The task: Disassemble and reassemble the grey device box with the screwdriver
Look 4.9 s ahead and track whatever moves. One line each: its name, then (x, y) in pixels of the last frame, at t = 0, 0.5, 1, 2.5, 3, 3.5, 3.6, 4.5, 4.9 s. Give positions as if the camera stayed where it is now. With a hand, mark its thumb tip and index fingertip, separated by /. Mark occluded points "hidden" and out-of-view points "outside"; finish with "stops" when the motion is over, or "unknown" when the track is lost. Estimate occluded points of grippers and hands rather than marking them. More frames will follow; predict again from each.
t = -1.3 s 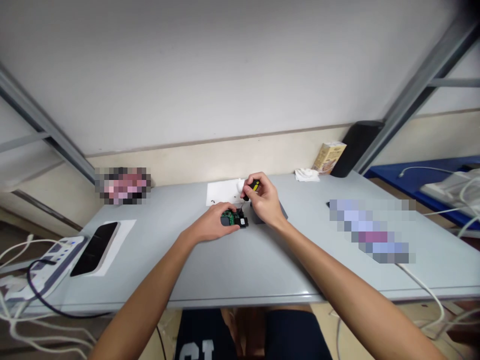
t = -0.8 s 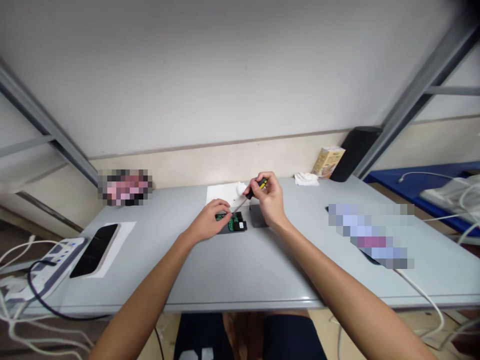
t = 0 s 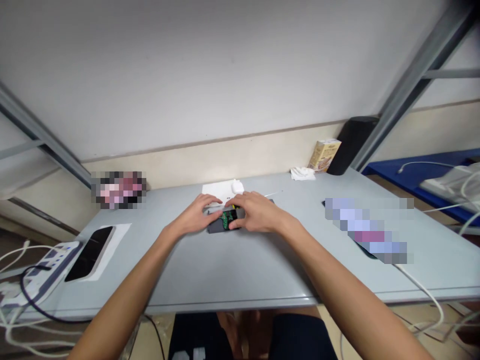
black and yellow screwdriver: (256, 201) (252, 222) (273, 203) (269, 211) stops
green circuit board: (230, 217) (237, 231) (240, 244) stops
left hand: (221, 213)/(223, 204) (207, 230)/(207, 206) (206, 230)/(207, 208) (204, 215)/(210, 213) (207, 216)/(212, 212) (207, 219)/(209, 221) (207, 218)/(209, 219) (204, 215)/(209, 210) (204, 214)/(208, 209)
right hand: (230, 225)/(227, 210) (249, 238)/(234, 223) (264, 215)/(256, 205) (258, 211)/(255, 214) stops

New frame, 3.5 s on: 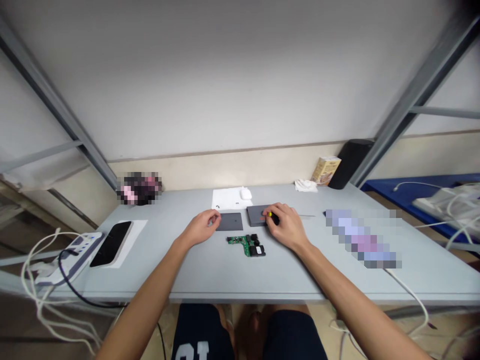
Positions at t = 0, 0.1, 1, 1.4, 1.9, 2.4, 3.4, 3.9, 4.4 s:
black and yellow screwdriver: (276, 216) (275, 217) (276, 215) (277, 217) (262, 234) (255, 244) (259, 239) (240, 217) (237, 218)
green circuit board: (248, 244) (248, 244) (248, 244) (248, 244) (247, 246) (247, 246) (247, 240) (231, 218) (230, 217)
left hand: (219, 220)/(220, 222) (219, 219)/(221, 221) (216, 216)/(220, 212) (216, 216)/(219, 211) (218, 217)/(221, 213) (218, 217)/(221, 213) (213, 216)/(215, 218) (214, 214)/(215, 219) (213, 215)/(216, 214)
right hand: (269, 217)/(265, 217) (269, 217)/(264, 217) (269, 217)/(265, 218) (269, 216)/(265, 217) (251, 239)/(250, 239) (242, 260)/(239, 244) (247, 252)/(245, 241) (230, 228)/(233, 219) (226, 228)/(230, 219)

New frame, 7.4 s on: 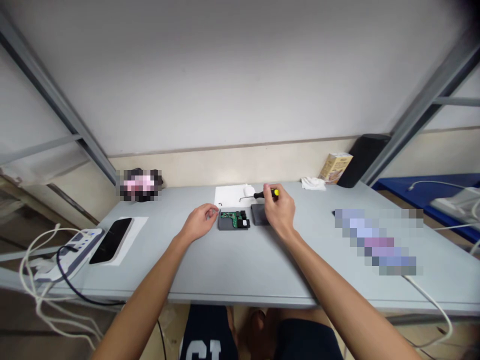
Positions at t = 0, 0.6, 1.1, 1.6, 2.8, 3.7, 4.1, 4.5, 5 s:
black and yellow screwdriver: (262, 195) (252, 200) (251, 201) (252, 200) (248, 196) (246, 198) (245, 199) (245, 200) (241, 200)
left hand: (215, 213)/(217, 213) (221, 213)/(222, 211) (218, 212)/(220, 213) (217, 211)/(220, 213) (220, 210)/(224, 205) (221, 214)/(225, 211) (224, 215)/(227, 216) stops
right hand: (265, 186)/(263, 192) (256, 189)/(253, 198) (255, 190)/(251, 199) (256, 189)/(253, 198) (250, 192)/(251, 186) (245, 196)/(248, 190) (245, 196)/(247, 190) (244, 196)/(247, 190) (241, 201)/(242, 190)

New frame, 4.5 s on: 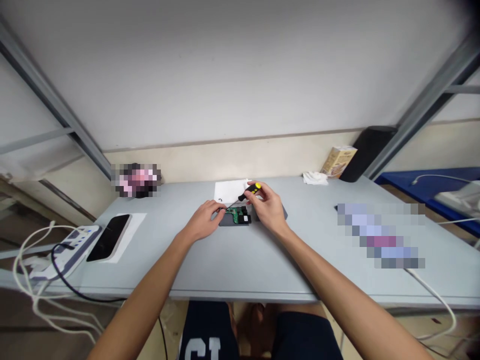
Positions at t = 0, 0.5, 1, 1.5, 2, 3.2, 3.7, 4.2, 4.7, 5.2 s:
black and yellow screwdriver: (245, 195) (242, 195) (228, 191) (224, 189) (226, 188) (230, 186) (233, 187) stops
right hand: (245, 191)/(247, 185) (242, 196)/(242, 185) (231, 191)/(221, 187) (224, 190)/(218, 185) (222, 188)/(222, 182) (223, 185)/(225, 179) (237, 170)/(227, 175) (241, 167)/(231, 172) (240, 168)/(229, 179) (231, 173)/(232, 180)

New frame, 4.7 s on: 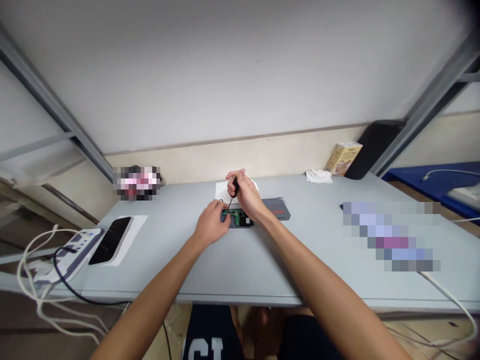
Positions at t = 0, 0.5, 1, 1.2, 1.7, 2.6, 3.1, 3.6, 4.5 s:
right hand: (239, 168)/(229, 180) (230, 174)/(232, 181) (230, 175)/(233, 181) (236, 171)/(226, 181) (237, 169)/(232, 178) (232, 175)/(238, 183) (232, 179)/(237, 179) (230, 178)/(234, 180) (235, 175)/(235, 176)

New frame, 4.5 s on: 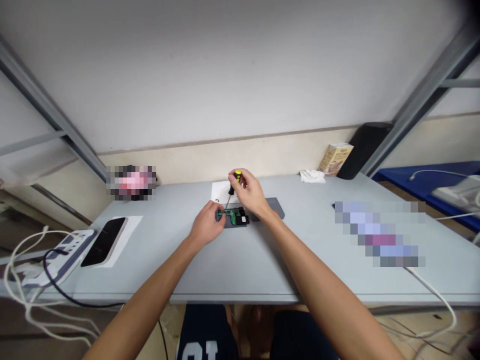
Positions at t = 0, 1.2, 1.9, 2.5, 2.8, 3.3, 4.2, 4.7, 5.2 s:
black and yellow screwdriver: (233, 186) (255, 178) (259, 174) (256, 176) (252, 177) (247, 184) (244, 187) (246, 186) (250, 191)
left hand: (223, 214)/(225, 212) (211, 201)/(211, 211) (232, 200)/(234, 195) (233, 198)/(234, 201) (231, 198)/(233, 202) (239, 205)/(241, 199) (244, 226)/(245, 210) stops
right hand: (231, 174)/(231, 176) (258, 163)/(258, 168) (262, 159)/(262, 165) (260, 160)/(260, 167) (253, 162)/(255, 167) (241, 174)/(244, 177) (235, 183)/(239, 185) (247, 167)/(235, 175) (249, 172)/(249, 184)

